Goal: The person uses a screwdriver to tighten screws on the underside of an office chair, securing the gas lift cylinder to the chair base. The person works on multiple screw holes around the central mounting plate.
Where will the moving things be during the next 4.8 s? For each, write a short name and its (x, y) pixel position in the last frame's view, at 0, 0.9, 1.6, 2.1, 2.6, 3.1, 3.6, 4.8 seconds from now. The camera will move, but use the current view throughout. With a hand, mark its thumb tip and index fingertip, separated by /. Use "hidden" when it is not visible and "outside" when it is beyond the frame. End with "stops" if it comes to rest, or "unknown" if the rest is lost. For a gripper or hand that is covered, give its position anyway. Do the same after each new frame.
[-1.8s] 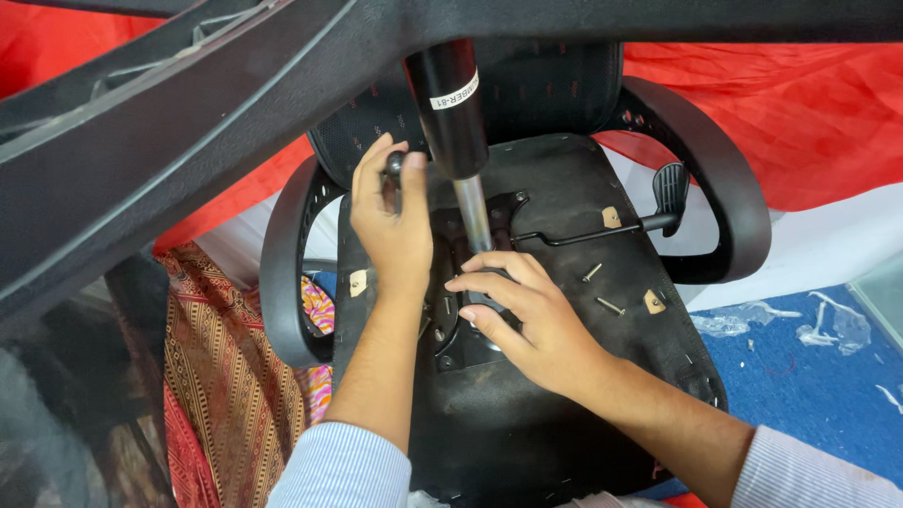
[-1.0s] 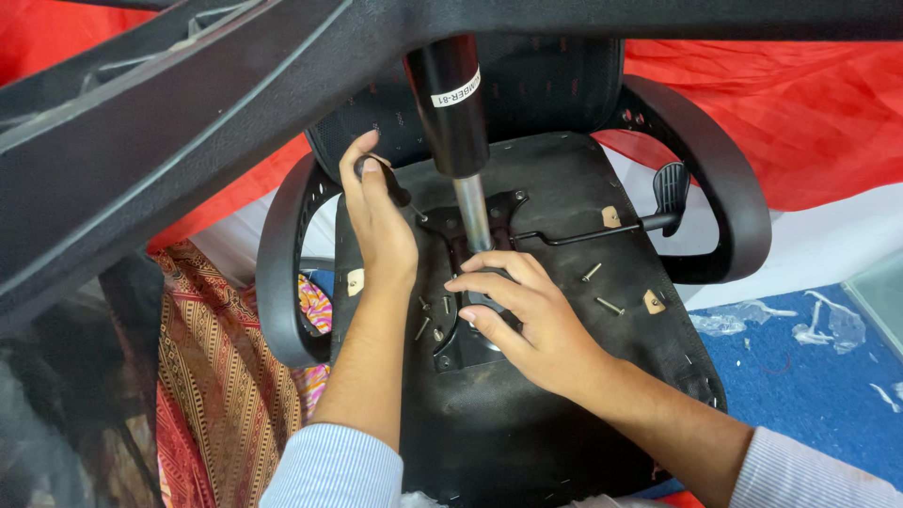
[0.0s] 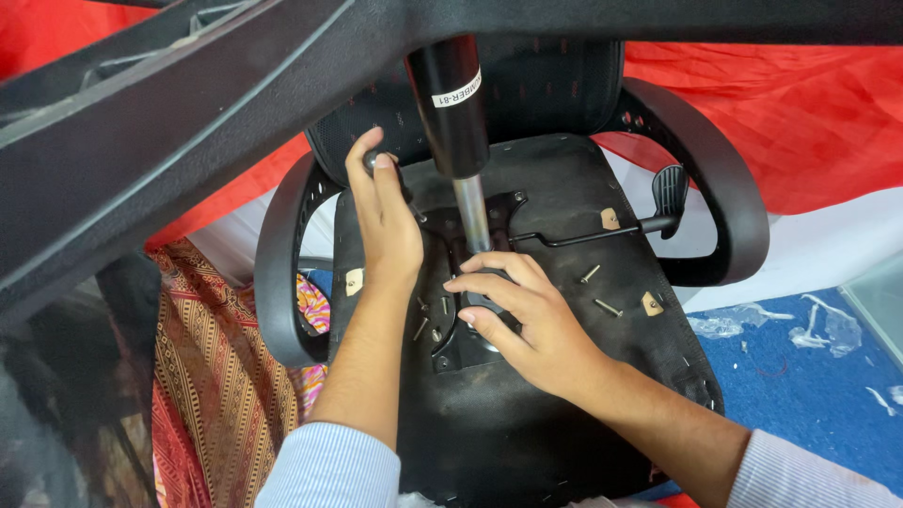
black-handled screwdriver: (394, 183) (385, 188) (382, 198) (384, 188) (379, 202) (386, 184) (381, 198) (404, 169)
left hand: (382, 159)/(384, 139) (365, 161)/(359, 140) (391, 152)/(384, 167) (390, 162)/(364, 169) (384, 154)/(382, 166) (397, 156)/(361, 167) (395, 158)/(394, 166) (366, 164)/(371, 148)
right hand: (468, 319)/(451, 288) (471, 321)/(454, 290) (472, 324)/(457, 293) (482, 332)/(492, 293) stops

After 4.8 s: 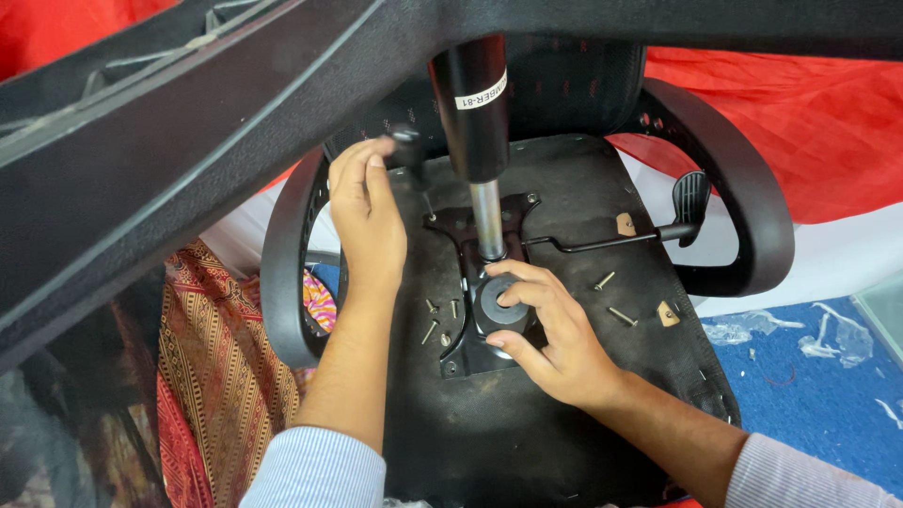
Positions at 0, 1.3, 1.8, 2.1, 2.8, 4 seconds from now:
black-handled screwdriver: (413, 162) (580, 130) (557, 142) (563, 165) (534, 259) (346, 205)
left hand: (374, 157)/(380, 140) (466, 225)/(474, 225) (471, 226)/(476, 226) (469, 225)/(474, 225) (455, 228)/(464, 211) (303, 168)/(304, 157)
right hand: (491, 339)/(505, 300) (533, 215)/(532, 196) (549, 176)/(561, 129) (560, 172)/(562, 155) (531, 218)/(530, 208) (511, 312)/(504, 258)

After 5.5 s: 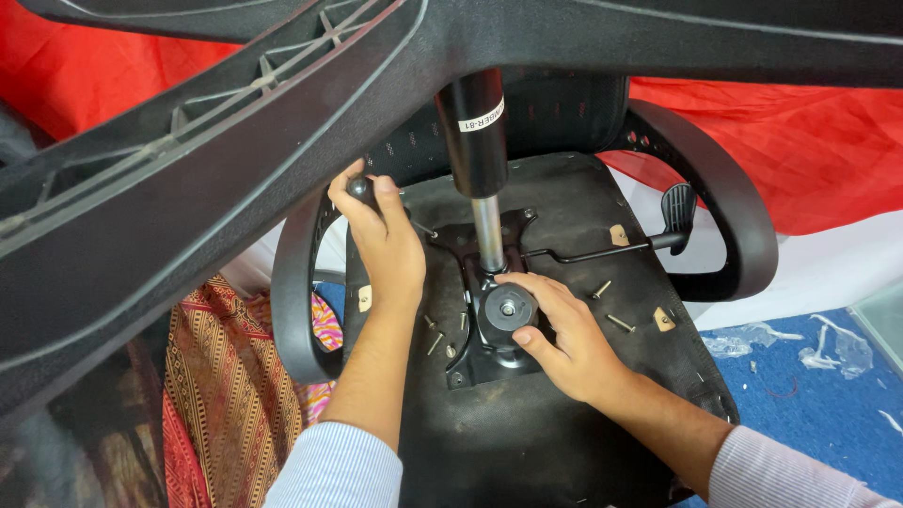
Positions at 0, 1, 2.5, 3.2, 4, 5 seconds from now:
black-handled screwdriver: (389, 206) (392, 220) (399, 226) (383, 220) (391, 207) (401, 211)
left hand: (381, 182)/(361, 160) (410, 193)/(364, 203) (420, 204)/(381, 210) (375, 211)/(351, 187) (389, 193)/(371, 175) (405, 201)/(398, 181)

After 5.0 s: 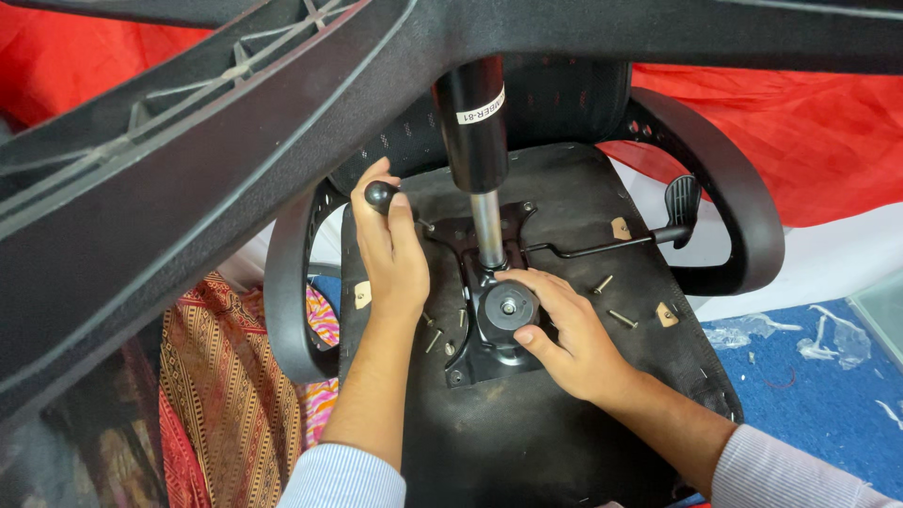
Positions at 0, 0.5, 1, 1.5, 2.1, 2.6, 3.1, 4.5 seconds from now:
black-handled screwdriver: (397, 206) (399, 226) (393, 199) (398, 191) (398, 192) (395, 199) (391, 193) (391, 209)
left hand: (401, 195)/(393, 175) (432, 187)/(399, 205) (399, 190)/(375, 157) (416, 183)/(393, 166) (418, 187)/(391, 168) (418, 181)/(396, 173) (398, 181)/(376, 166) (409, 176)/(401, 183)

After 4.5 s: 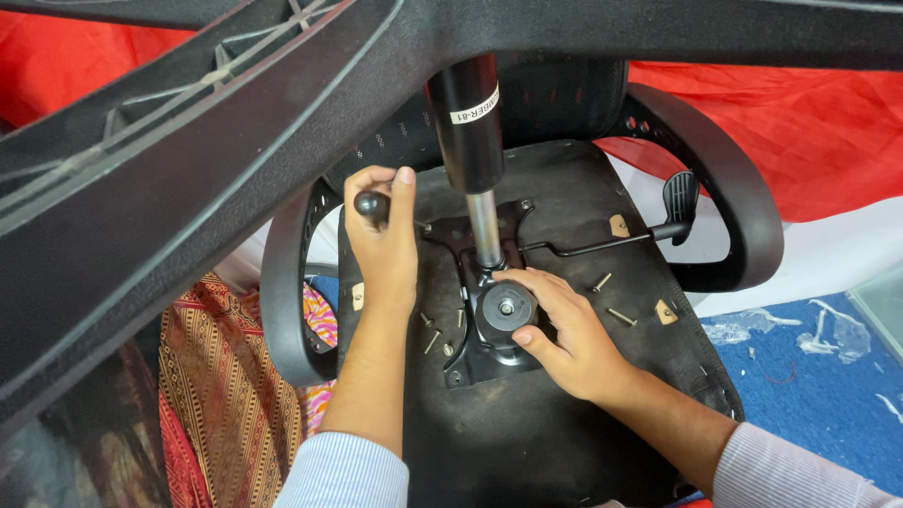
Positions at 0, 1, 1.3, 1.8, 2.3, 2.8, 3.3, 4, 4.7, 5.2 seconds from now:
black-handled screwdriver: (387, 212) (386, 219) (383, 200) (384, 210) (388, 190) (378, 204) (392, 184) (388, 200) (382, 209) (390, 188)
left hand: (404, 178)/(396, 185) (416, 185)/(379, 199) (394, 179)/(358, 166) (412, 173)/(381, 192) (389, 173)/(369, 149) (400, 156)/(390, 174) (403, 170)/(380, 142) (403, 160)/(401, 172) (408, 168)/(396, 184) (404, 176)/(384, 154)

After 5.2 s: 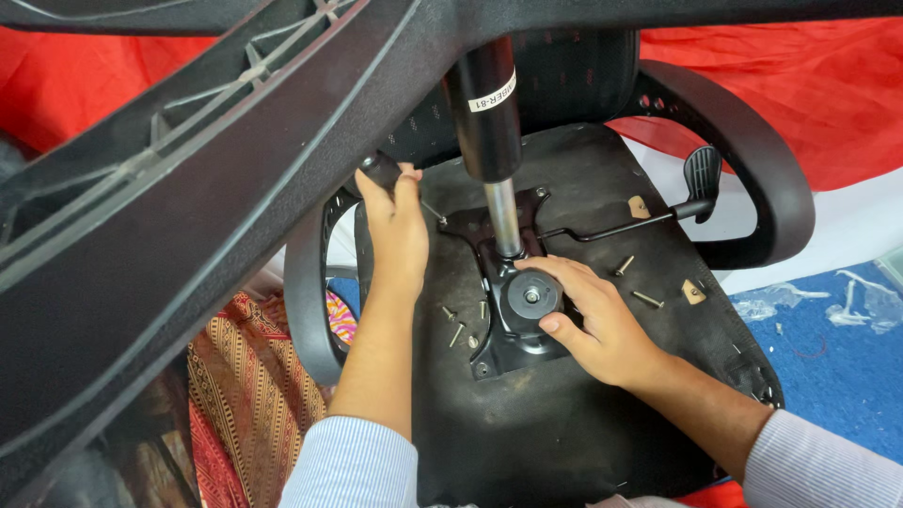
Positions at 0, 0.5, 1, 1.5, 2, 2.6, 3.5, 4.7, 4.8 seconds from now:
black-handled screwdriver: (399, 185) (396, 201) (398, 184) (394, 210) (394, 188) (391, 216) (409, 194) (380, 211) (382, 209)
left hand: (412, 172)/(390, 151) (422, 159)/(415, 179) (411, 171)/(387, 148) (423, 173)/(412, 186) (404, 178)/(394, 157) (416, 176)/(417, 194) (444, 180)/(419, 201) (403, 173)/(406, 204) (404, 168)/(412, 181)

